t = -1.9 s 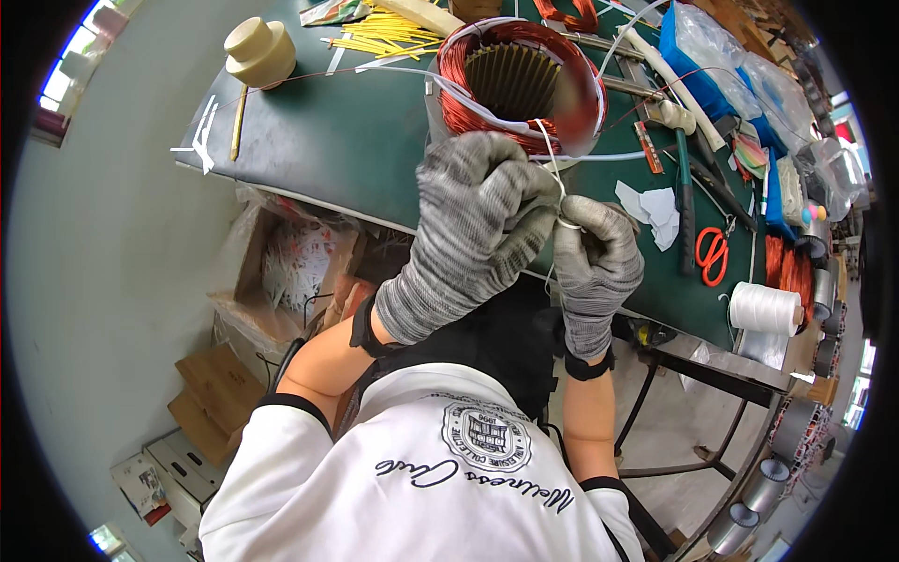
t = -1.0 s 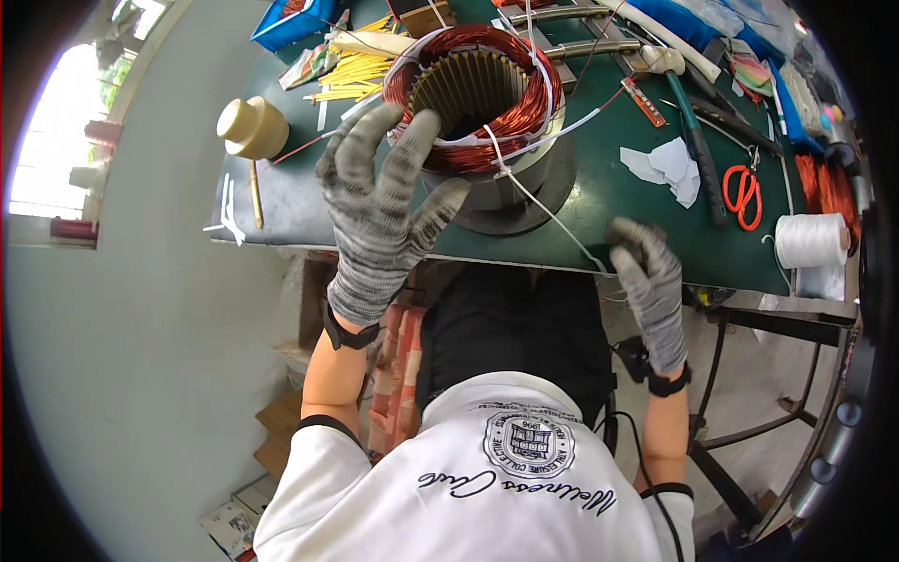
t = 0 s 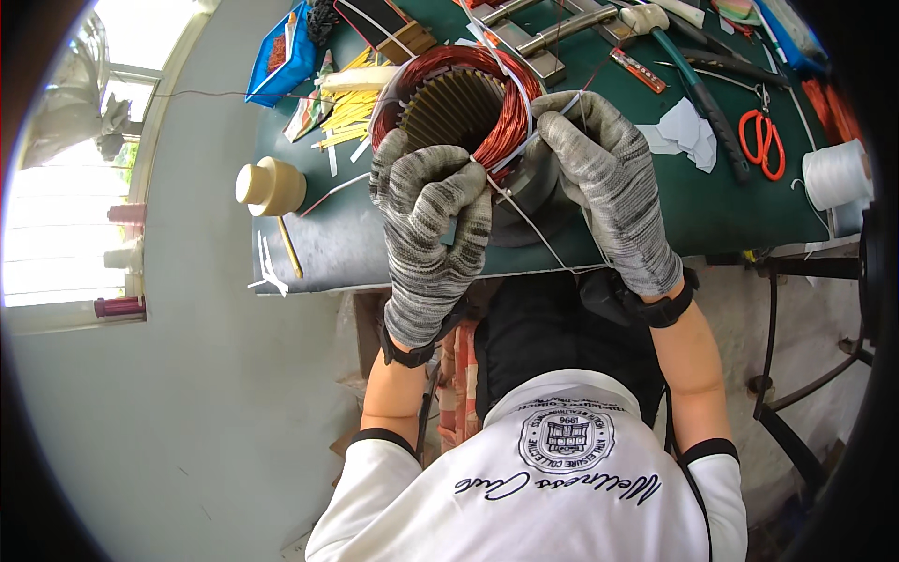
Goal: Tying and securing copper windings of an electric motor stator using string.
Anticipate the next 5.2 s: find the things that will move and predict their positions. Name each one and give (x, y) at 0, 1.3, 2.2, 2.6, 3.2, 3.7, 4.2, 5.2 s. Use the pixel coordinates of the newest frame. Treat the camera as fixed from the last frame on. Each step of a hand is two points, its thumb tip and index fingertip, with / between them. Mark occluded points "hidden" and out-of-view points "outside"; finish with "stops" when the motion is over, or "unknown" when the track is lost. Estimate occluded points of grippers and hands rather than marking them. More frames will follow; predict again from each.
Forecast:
white binding string: (545, 242) (569, 265) (540, 311) (540, 311) (540, 311) (540, 311) (540, 311) (464, 252)
left hand: (479, 190)/(482, 179) (470, 178)/(464, 172) (488, 169)/(469, 146) (508, 167)/(481, 151) (507, 162)/(473, 139) (501, 173)/(508, 132) (492, 119)/(516, 64) (541, 285)/(535, 276)
right hand: (549, 121)/(533, 121) (528, 196)/(512, 233) (513, 115)/(508, 101) (542, 116)/(531, 101) (559, 96)/(549, 74) outside outside (718, 282)/(703, 278)

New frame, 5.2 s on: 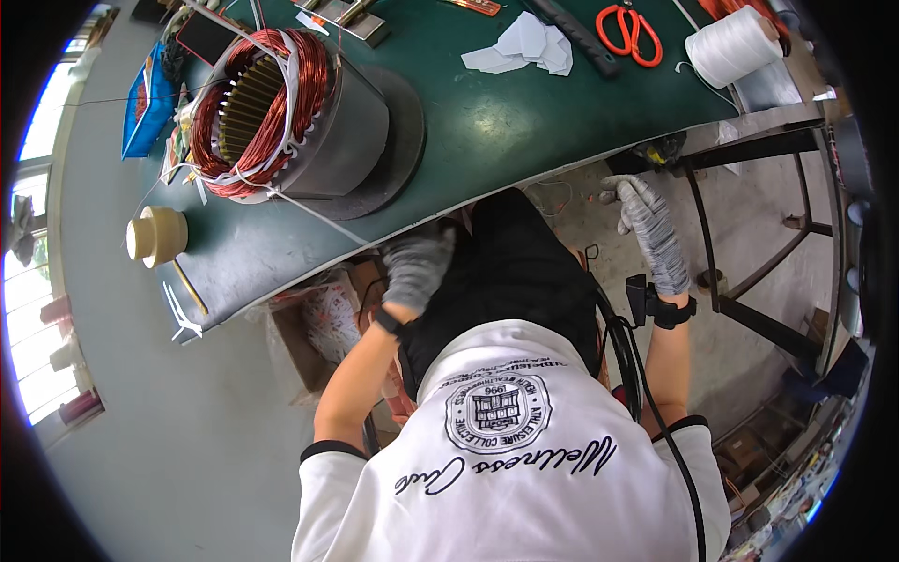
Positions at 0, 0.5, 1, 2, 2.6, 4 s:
white binding string: (351, 236) (312, 377) (284, 403) (405, 281) (502, 253) (405, 164)
left hand: (439, 245)/(431, 238) (318, 367)/(315, 371) (287, 396)/(291, 400) (492, 277)/(499, 244) (488, 220)/(501, 185) (257, 95)/(220, 37)
right hand: (623, 187)/(605, 187) (570, 191)/(559, 171) (559, 192)/(547, 179) (549, 187)/(549, 183) (535, 230)/(535, 227) (300, 9)/(283, 7)

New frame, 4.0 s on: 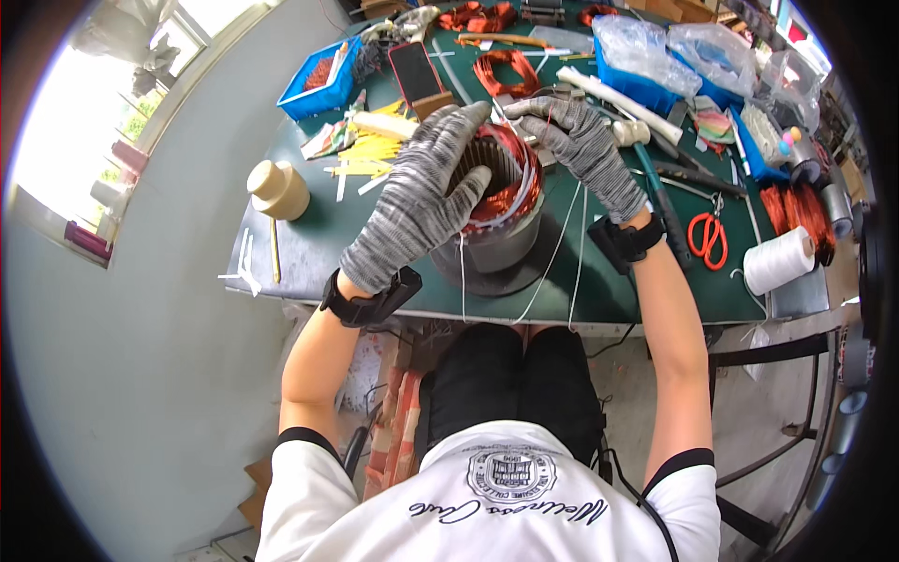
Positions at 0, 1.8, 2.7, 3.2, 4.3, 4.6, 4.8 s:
white binding string: (548, 274) (506, 264) (535, 211) (574, 254) (650, 309) (618, 319) (531, 290)
left hand: (483, 171)/(483, 113) (472, 198)/(471, 186) (478, 218)/(477, 209) (467, 220)/(469, 219) (460, 211)/(463, 211) (470, 209)/(471, 208) (474, 215)/(474, 216)
right hand: (526, 129)/(515, 118) (519, 137)/(502, 105) (617, 187)/(607, 172) (615, 307)/(610, 282) (697, 398)/(694, 383) (692, 397)/(692, 393) (625, 297)/(619, 280)

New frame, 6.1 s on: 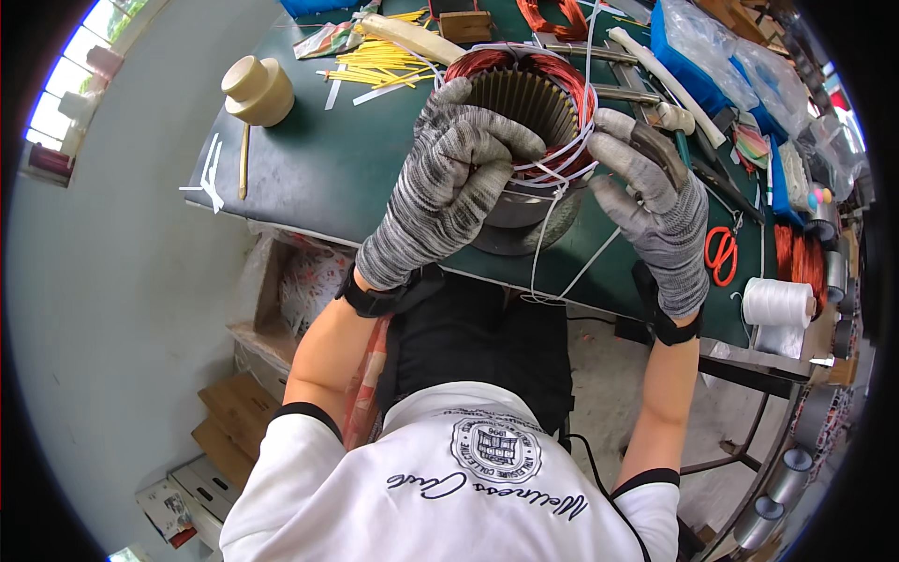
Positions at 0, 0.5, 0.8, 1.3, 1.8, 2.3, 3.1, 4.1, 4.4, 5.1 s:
white binding string: (541, 288) (545, 285) (543, 285) (540, 282) (548, 285) (547, 238) (535, 279) (507, 277) stops
left hand: (507, 163)/(505, 168) (504, 164)/(505, 174) (503, 163)/(502, 171) (490, 169)/(487, 155) (528, 183)/(520, 121) (529, 169)/(522, 145) (518, 159)/(505, 143) (485, 128)/(501, 119) (488, 138)/(501, 125) (507, 137)/(552, 108)
right hand: (598, 178)/(589, 143) (596, 150)/(581, 124) (576, 160)/(566, 133) (564, 164)/(560, 146) (561, 162)/(559, 143) (540, 249)/(550, 227) (582, 209)/(548, 227) (565, 211)/(527, 226) (562, 216)/(522, 227) (561, 218)/(522, 227)

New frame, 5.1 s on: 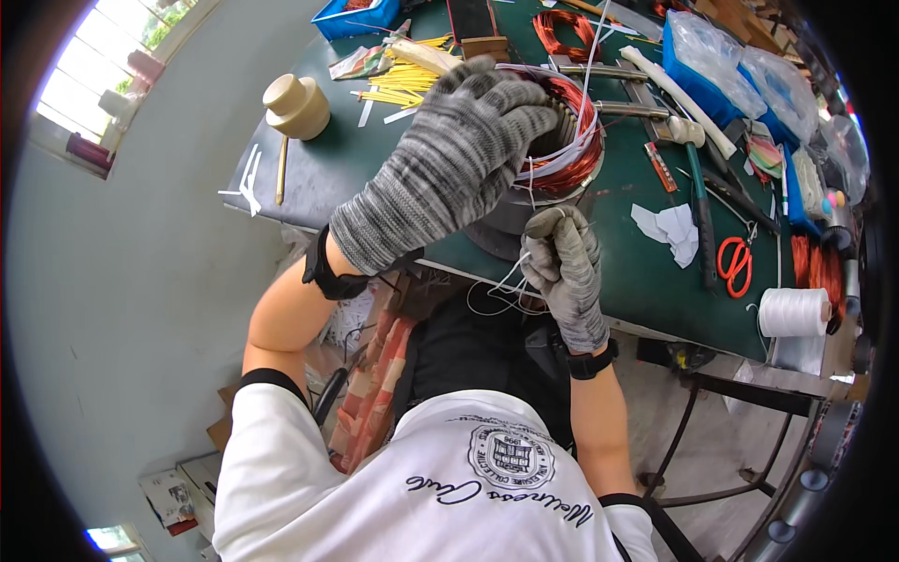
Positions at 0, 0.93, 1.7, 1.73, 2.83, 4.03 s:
motor stator with copper windings: (534, 152) (536, 150) (523, 142) (522, 142) (520, 145) (513, 142)
white binding string: (513, 274) (514, 270) (509, 263) (509, 263) (547, 186) (549, 282)
left hand: (514, 147)/(553, 120) (532, 144)/(549, 128) (466, 164)/(471, 153) (461, 164)/(468, 154) (618, 259)/(632, 228) (526, 175)/(532, 140)
right hand: (566, 221)/(532, 230) (561, 209)/(528, 219) (568, 221)/(534, 233) (569, 221)/(536, 234) (612, 207)/(572, 179) (605, 142)/(608, 153)

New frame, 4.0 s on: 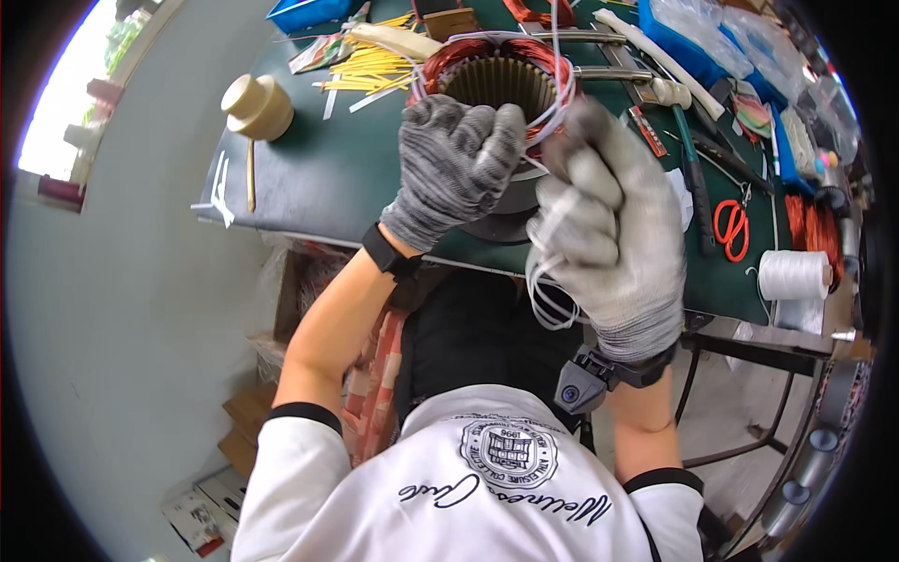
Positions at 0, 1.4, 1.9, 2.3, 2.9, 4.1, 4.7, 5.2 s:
motor stator with copper windings: (492, 119) (615, 172) (508, 118) (517, 118) (512, 119) (519, 122) (511, 115) (510, 117)
white binding string: (548, 274) (510, 274) (602, 237) (543, 234) (551, 220) (537, 241) (569, 274) (605, 284)
left hand: (509, 153)/(514, 115) (551, 135)/(611, 66) (514, 167)/(510, 129) (513, 159)/(511, 114) (511, 167)/(528, 116) (537, 143)/(543, 64) (524, 172)/(536, 137) (523, 180)/(534, 152)
right hand: (598, 114)/(605, 127) (571, 226)/(545, 238) (636, 112)/(599, 113) (577, 233)/(572, 193) (571, 223)/(583, 198) (572, 166)/(572, 119) (686, 364)/(688, 347) (664, 327)/(659, 321)

